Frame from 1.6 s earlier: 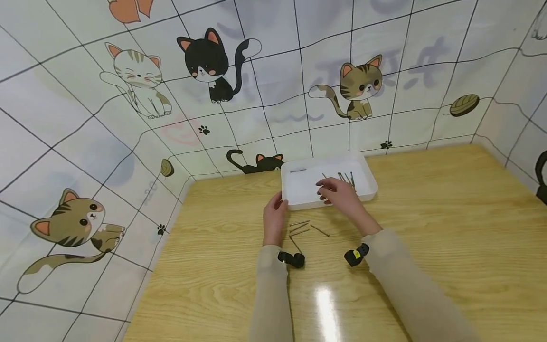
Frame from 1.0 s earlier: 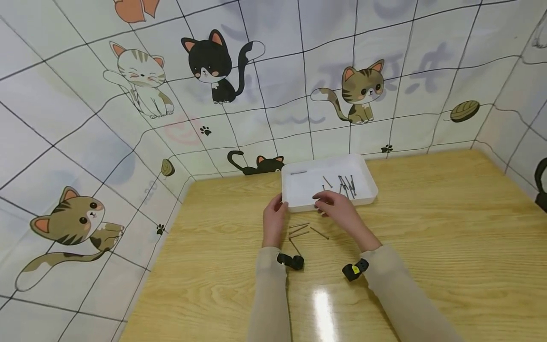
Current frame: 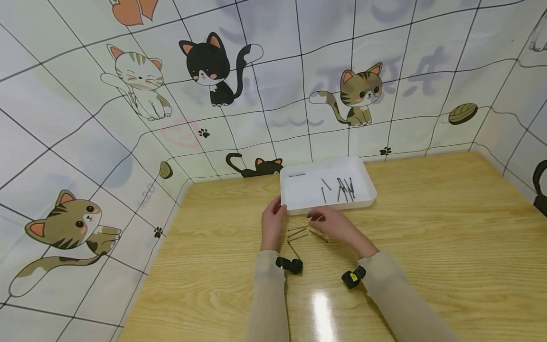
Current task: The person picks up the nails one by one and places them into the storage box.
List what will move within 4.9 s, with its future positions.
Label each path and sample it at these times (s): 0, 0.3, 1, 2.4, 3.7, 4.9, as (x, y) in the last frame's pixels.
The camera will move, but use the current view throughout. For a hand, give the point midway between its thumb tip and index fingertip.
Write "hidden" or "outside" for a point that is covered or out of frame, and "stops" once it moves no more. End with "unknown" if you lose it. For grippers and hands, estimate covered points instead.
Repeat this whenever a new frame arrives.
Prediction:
thin metal nail: (318, 235) (318, 235) (315, 234) hidden (315, 218) (315, 183)
right hand: (312, 220) (312, 223) (313, 232) (326, 236) (316, 217) (318, 180)

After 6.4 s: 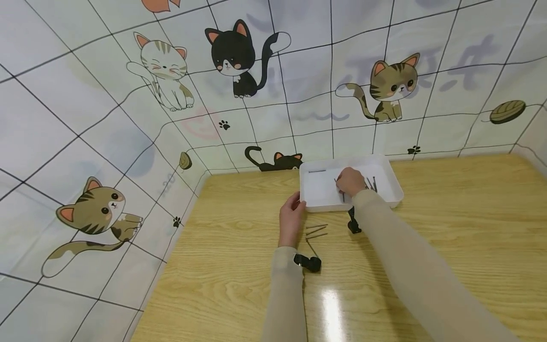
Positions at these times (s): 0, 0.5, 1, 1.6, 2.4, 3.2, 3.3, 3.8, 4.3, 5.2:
right hand: (342, 183) (339, 179) (337, 182) (333, 200) (329, 216) (327, 230) (327, 232) (327, 238) (329, 242) (331, 232)

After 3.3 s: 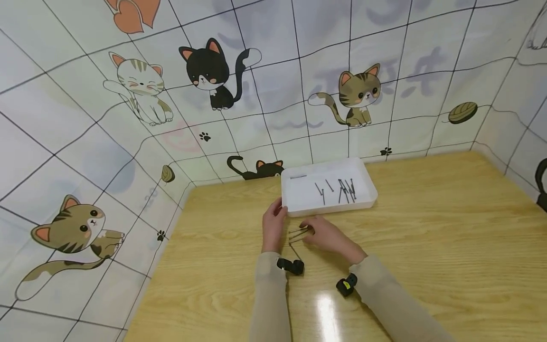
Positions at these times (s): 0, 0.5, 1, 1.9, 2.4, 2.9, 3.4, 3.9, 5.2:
thin metal nail: (297, 235) (297, 239) (297, 242) (308, 232) (304, 228) (314, 224) (319, 226) (319, 231) (318, 192)
right hand: (306, 233) (307, 240) (309, 243) (310, 234) (312, 225) (316, 217) (317, 221) (315, 223) (320, 180)

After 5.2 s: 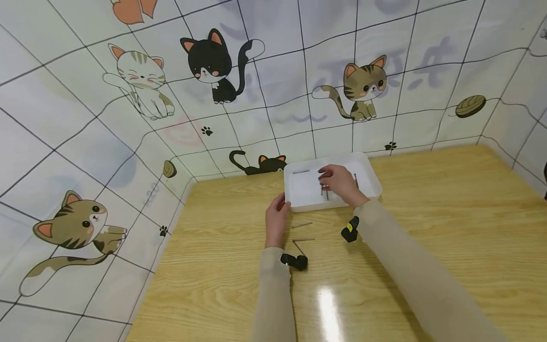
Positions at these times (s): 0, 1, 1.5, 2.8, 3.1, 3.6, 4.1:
right hand: (324, 176) (322, 186) (322, 188) (312, 189) (312, 197) (309, 207) (311, 212)

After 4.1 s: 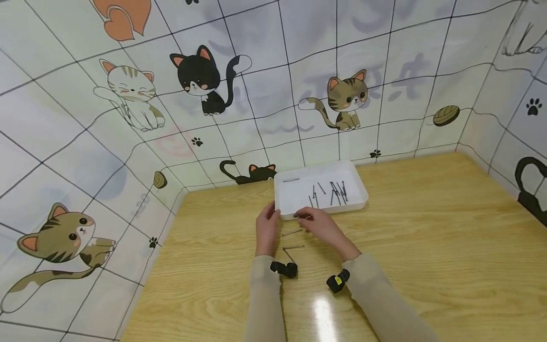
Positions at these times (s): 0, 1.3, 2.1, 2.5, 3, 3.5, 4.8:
thin metal nail: (292, 233) (292, 233) (289, 244) (290, 244) (289, 237) (298, 226) (302, 226)
right hand: (299, 218) (293, 238) (296, 243) (297, 246) (299, 243) (300, 228) (304, 226)

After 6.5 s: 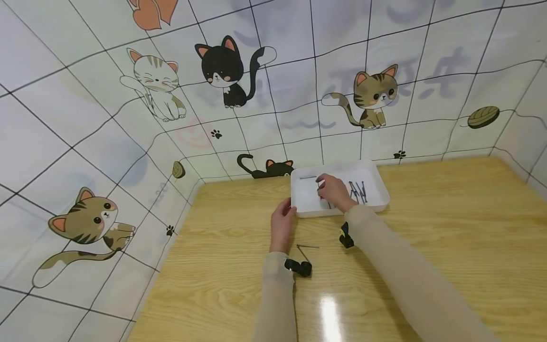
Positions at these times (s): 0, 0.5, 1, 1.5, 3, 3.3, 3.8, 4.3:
thin metal nail: (320, 189) (321, 193) (321, 194) (320, 195) (312, 207) hidden hidden hidden
right hand: (321, 186) (323, 190) (323, 191) (324, 192) (317, 195) (320, 199) (323, 210) (316, 218)

